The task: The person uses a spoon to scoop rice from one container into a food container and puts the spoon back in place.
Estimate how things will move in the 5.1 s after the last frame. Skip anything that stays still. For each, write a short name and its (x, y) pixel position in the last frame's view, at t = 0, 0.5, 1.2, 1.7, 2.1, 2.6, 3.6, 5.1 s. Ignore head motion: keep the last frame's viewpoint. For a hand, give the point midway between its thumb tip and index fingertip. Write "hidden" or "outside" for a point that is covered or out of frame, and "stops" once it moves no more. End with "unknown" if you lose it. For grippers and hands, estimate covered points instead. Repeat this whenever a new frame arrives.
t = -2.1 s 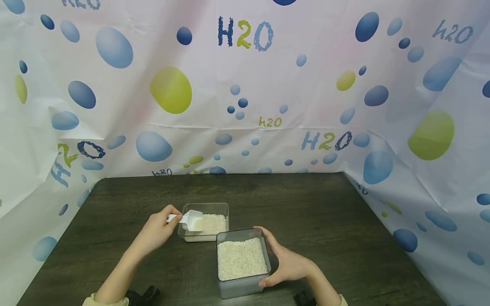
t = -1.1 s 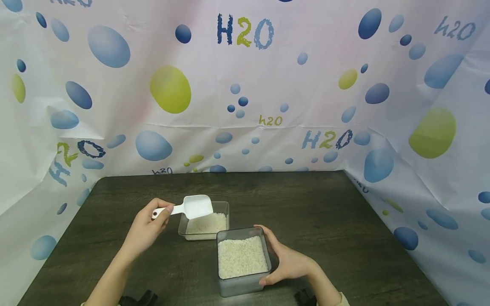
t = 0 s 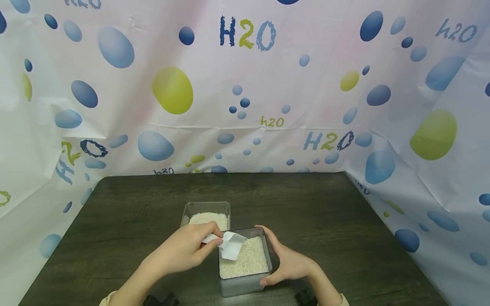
white plastic scoop: (228, 244) (231, 251) (237, 251) (234, 249) (231, 250) (232, 249) (198, 216) (198, 218)
left hand: (220, 243) (225, 250) (224, 248) (212, 251) (208, 257) (208, 257) (174, 226) (186, 215)

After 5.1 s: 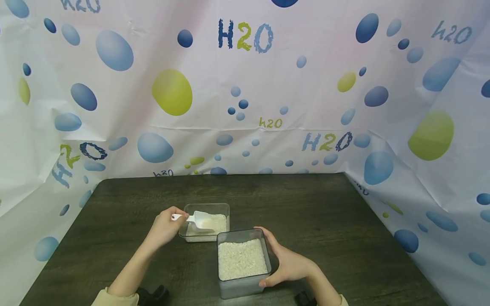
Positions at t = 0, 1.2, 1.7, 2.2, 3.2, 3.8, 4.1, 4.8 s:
white plastic scoop: (198, 219) (189, 210) (206, 220) (224, 239) (229, 254) (231, 255) (234, 255) (228, 257)
left hand: (186, 217) (171, 211) (184, 219) (213, 238) (224, 254) (224, 250) (223, 251) (208, 258)

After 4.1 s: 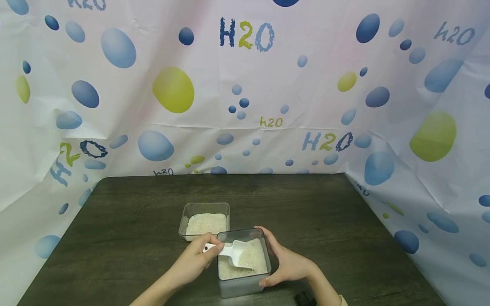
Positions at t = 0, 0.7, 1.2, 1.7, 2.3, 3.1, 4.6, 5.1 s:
white plastic scoop: (235, 253) (229, 256) (228, 255) (229, 254) (206, 227) (188, 224) (191, 213) (219, 234)
left hand: (223, 249) (208, 256) (205, 261) (204, 260) (181, 238) (170, 227) (177, 212) (201, 231)

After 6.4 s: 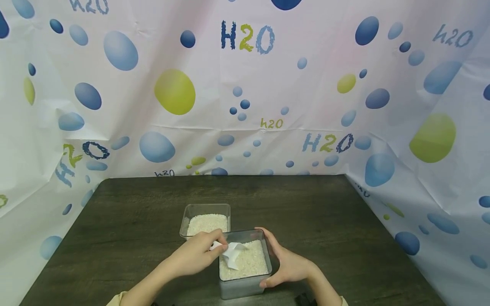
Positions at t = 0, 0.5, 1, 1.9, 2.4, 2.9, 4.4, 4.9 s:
white plastic scoop: (231, 253) (235, 252) (234, 249) (229, 248) (218, 235) (195, 219) (184, 218) (189, 210)
left hand: (227, 249) (225, 246) (214, 248) (205, 256) (193, 245) (177, 225) (172, 217) (173, 210)

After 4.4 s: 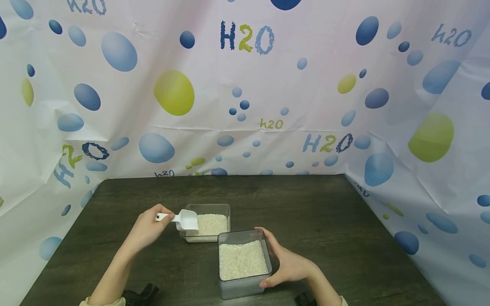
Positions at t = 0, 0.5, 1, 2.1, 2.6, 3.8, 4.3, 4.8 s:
white plastic scoop: (183, 219) (188, 211) (211, 227) (229, 258) (231, 258) (230, 253) (228, 254) (213, 233)
left hand: (172, 217) (173, 211) (190, 225) (223, 259) (224, 255) (208, 263) (205, 265) (188, 247)

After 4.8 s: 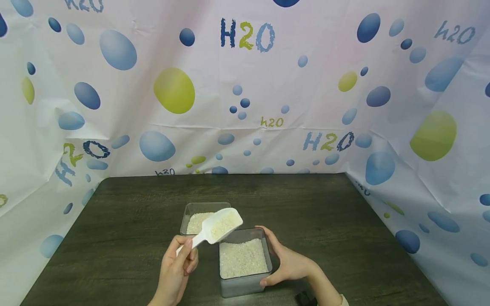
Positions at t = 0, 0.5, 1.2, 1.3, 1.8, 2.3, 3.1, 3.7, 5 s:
white plastic scoop: (214, 229) (204, 216) (204, 220) (204, 219) (194, 217) (194, 207) (230, 243) (231, 253) (240, 256)
left hand: (191, 244) (187, 224) (192, 219) (191, 217) (182, 213) (177, 210) (216, 241) (226, 254) (219, 256)

